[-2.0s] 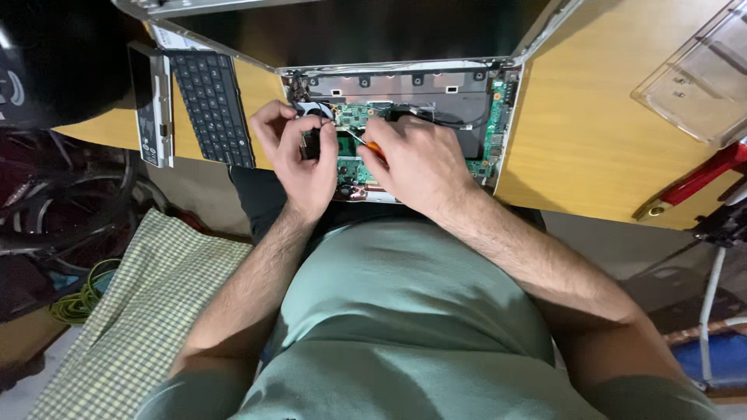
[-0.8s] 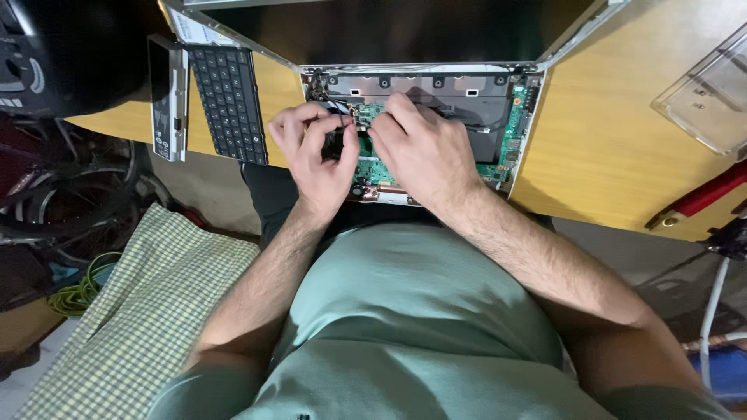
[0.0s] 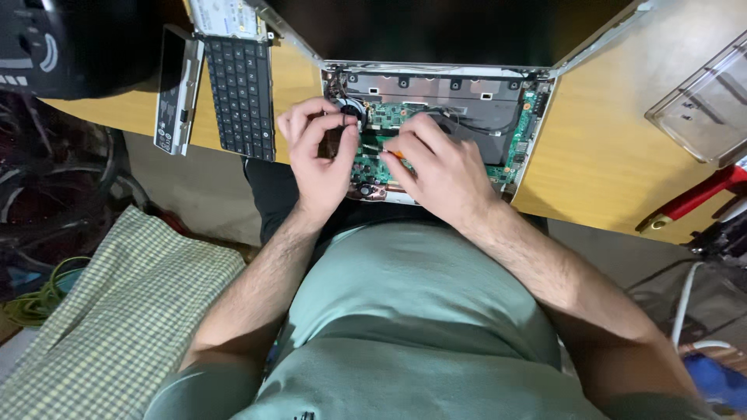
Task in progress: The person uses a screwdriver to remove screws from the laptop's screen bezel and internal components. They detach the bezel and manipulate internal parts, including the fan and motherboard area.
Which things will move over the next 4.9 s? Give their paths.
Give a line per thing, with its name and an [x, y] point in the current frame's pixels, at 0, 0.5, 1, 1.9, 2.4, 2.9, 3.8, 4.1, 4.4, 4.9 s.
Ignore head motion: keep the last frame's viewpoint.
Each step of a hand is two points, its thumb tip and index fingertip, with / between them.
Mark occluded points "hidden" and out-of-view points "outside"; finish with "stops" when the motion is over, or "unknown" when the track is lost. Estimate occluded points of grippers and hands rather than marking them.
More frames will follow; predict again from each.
white opened laptop: [434, 87] [434, 87] [434, 87] [432, 83] [416, 76] [416, 157] [425, 163] [425, 157] [434, 150] [459, 157]
orange and red precision screwdriver: [394, 153] [414, 195] [458, 204] [567, 160] [554, 149] [554, 236] [549, 236] [549, 228] [557, 197] [407, 121]
left hand: [353, 122]/[353, 121] [338, 127]/[347, 127] [370, 140]/[371, 132] [308, 88]/[302, 43] [294, 61]/[304, 38] [317, 124]/[324, 105] [342, 136]/[335, 93] [341, 130]/[335, 88] [347, 132]/[341, 90] [375, 139]/[362, 90]
right hand: [387, 149]/[393, 151] [396, 195]/[398, 191] [439, 198]/[440, 194] [546, 154]/[553, 133] [522, 139]/[529, 112] [512, 230]/[518, 214] [511, 227]/[519, 212] [513, 221]/[518, 210] [568, 210]/[546, 204] [399, 131]/[401, 113]

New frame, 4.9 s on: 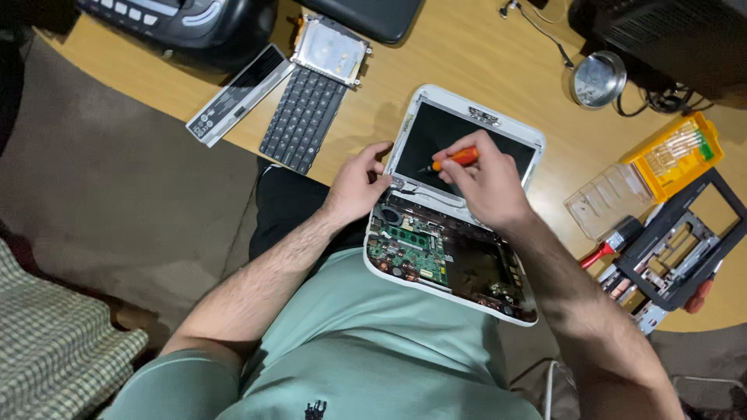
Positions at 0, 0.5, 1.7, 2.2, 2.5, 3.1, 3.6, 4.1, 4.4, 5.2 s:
orange and red precision screwdriver: [453, 160] [417, 163] hidden hidden [395, 164] [396, 169] [407, 165] [418, 162] [422, 162] [474, 172]
left hand: [393, 180]/[392, 144] [393, 179]/[395, 149] [392, 180]/[393, 154] [392, 179]/[392, 160] [393, 179]/[394, 154] [394, 180]/[396, 155] [393, 179]/[394, 149] [391, 179]/[391, 152] [390, 173]/[392, 166] [432, 172]/[440, 171]
right hand: [446, 165]/[450, 154] [406, 170]/[409, 158] [382, 168]/[387, 139] [389, 168]/[385, 156] [390, 167]/[390, 157] [393, 172]/[388, 160] [399, 169]/[396, 163] [410, 160]/[407, 150] [412, 160]/[409, 151] [443, 177]/[447, 167]

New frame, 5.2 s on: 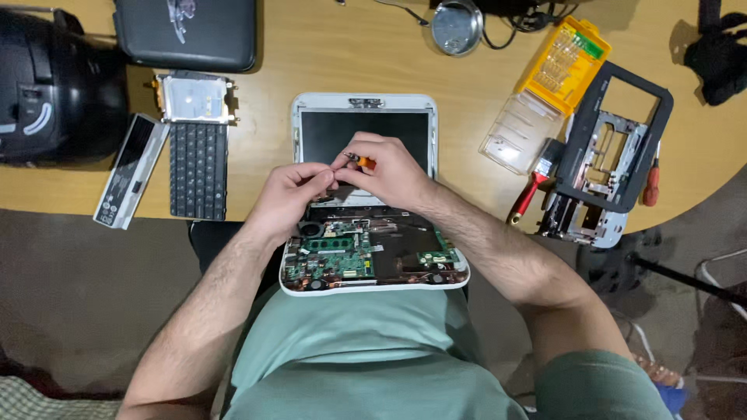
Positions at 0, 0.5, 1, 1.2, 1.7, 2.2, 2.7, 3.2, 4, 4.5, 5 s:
orange and red precision screwdriver: [363, 161] [370, 166] [520, 137] [539, 131] [545, 134] [377, 146] [312, 91] [461, 71] [462, 96] [455, 102] [441, 106]
left hand: [331, 175]/[339, 171] [335, 171]/[349, 158] [293, 172]/[297, 157] [283, 173]/[284, 161] [286, 173]/[287, 163] [311, 191]/[291, 150] [299, 142]/[303, 125] [319, 151]/[346, 116] [422, 171]/[428, 128] stops
right hand: [336, 176]/[334, 166] [366, 169]/[363, 161] [505, 132]/[507, 127] [527, 124]/[532, 122] [526, 125]/[530, 127] [367, 157]/[362, 132] [308, 92]/[310, 80] [460, 66]/[466, 57] [453, 98]/[466, 88] [447, 106]/[457, 100] [441, 111]/[443, 108]

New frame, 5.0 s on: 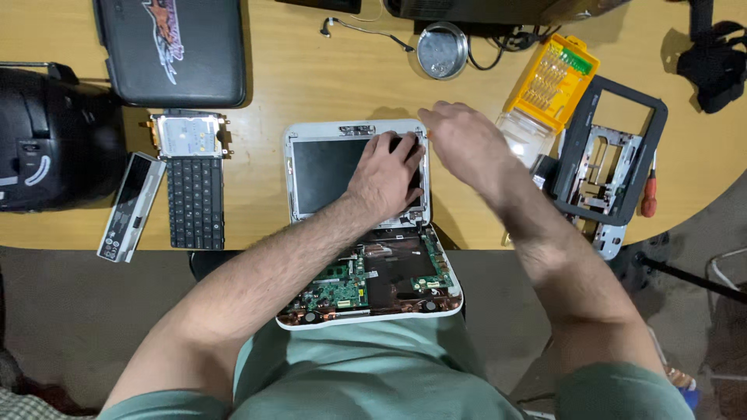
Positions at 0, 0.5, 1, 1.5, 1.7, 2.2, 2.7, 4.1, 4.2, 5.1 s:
white opened laptop: [364, 226] [361, 232] [359, 238] [357, 237] [357, 238] [356, 238] [357, 236] [355, 236] [355, 236] [349, 230]
orange and red precision screwdriver: [430, 131] [429, 139] [428, 147] [434, 148] [436, 148] [441, 149] [465, 177] [454, 220] [455, 220] [347, 137]
left hand: [419, 193]/[420, 151] [423, 209]/[417, 158] [420, 216]/[418, 165] [418, 213]/[415, 163] [419, 213]/[415, 162] [419, 210]/[414, 164] [414, 168]/[412, 149] [487, 135]/[487, 134] [450, 118]/[450, 118] [276, 164]/[264, 138]
right hand: [430, 136]/[432, 132] [422, 143]/[427, 119] [429, 151]/[420, 134] [427, 142]/[424, 128] [422, 145]/[430, 133] [431, 157]/[428, 141] [458, 170]/[467, 162] [446, 214]/[454, 213] [447, 214]/[456, 213] [343, 133]/[352, 121]

